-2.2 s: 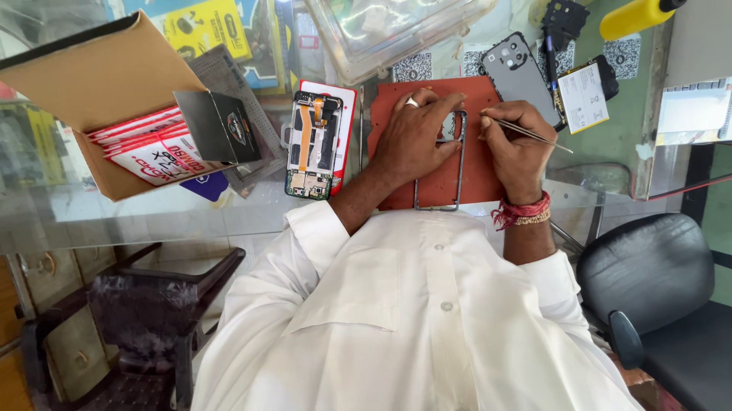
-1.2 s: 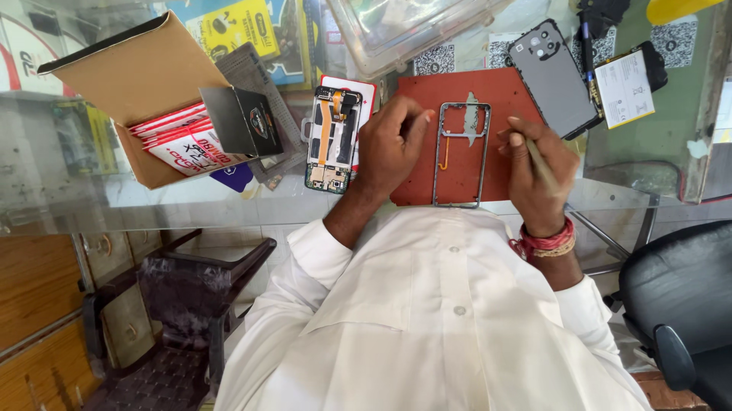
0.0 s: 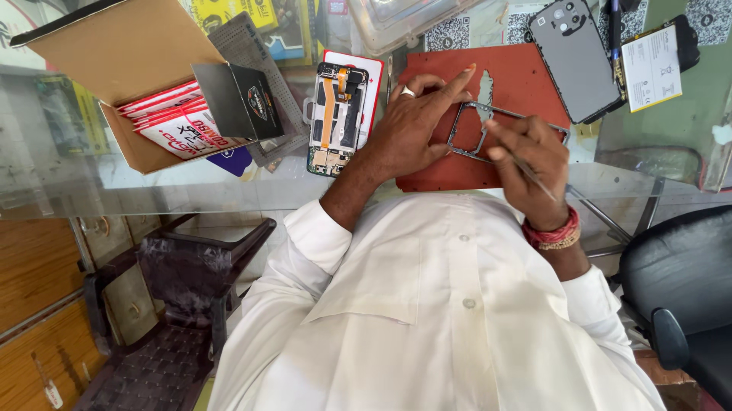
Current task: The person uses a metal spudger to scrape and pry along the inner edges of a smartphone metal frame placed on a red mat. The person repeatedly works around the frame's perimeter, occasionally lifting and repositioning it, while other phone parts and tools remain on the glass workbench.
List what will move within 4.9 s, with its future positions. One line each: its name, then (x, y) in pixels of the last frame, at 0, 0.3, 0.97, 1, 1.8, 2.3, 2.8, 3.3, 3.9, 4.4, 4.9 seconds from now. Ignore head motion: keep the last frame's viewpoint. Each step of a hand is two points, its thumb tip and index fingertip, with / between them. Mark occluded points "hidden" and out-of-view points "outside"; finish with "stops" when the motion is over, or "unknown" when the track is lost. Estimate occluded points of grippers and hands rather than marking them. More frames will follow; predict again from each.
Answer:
metal tweezers-like spudger: (528, 172) (493, 170) (497, 170) (496, 170) (495, 166) (488, 165) (495, 166) stops
left hand: (448, 151)/(470, 62) (447, 158)/(467, 74) (448, 159)/(460, 77) (448, 158)/(460, 76) (450, 156)/(458, 83) stops
right hand: (492, 144)/(492, 123) (463, 157)/(473, 147) (464, 154)/(467, 151) stops

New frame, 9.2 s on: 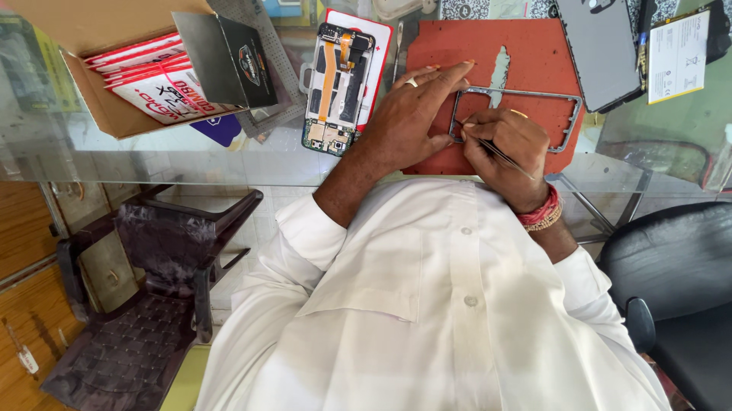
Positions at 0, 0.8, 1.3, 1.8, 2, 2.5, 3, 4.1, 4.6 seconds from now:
metal tweezers-like spudger: (500, 153) (518, 147) (519, 155) (537, 143) (532, 116) (525, 105) (524, 101) (527, 99) (519, 105)
left hand: (451, 139)/(469, 60) (452, 138)/(462, 106) (455, 125)/(460, 120) (433, 102)/(431, 103) (444, 102)/(430, 104) (459, 140)/(453, 41) (460, 136)/(444, 26) (458, 137)/(445, 21) (456, 136)/(446, 19)
right hand: (468, 132)/(474, 132) (476, 132)/(490, 127) (475, 139)/(490, 131) (499, 119)/(512, 117) (495, 97)/(500, 93) (487, 89)/(496, 85) (484, 87)/(492, 83) (489, 86)/(496, 84) (479, 92)/(485, 87)

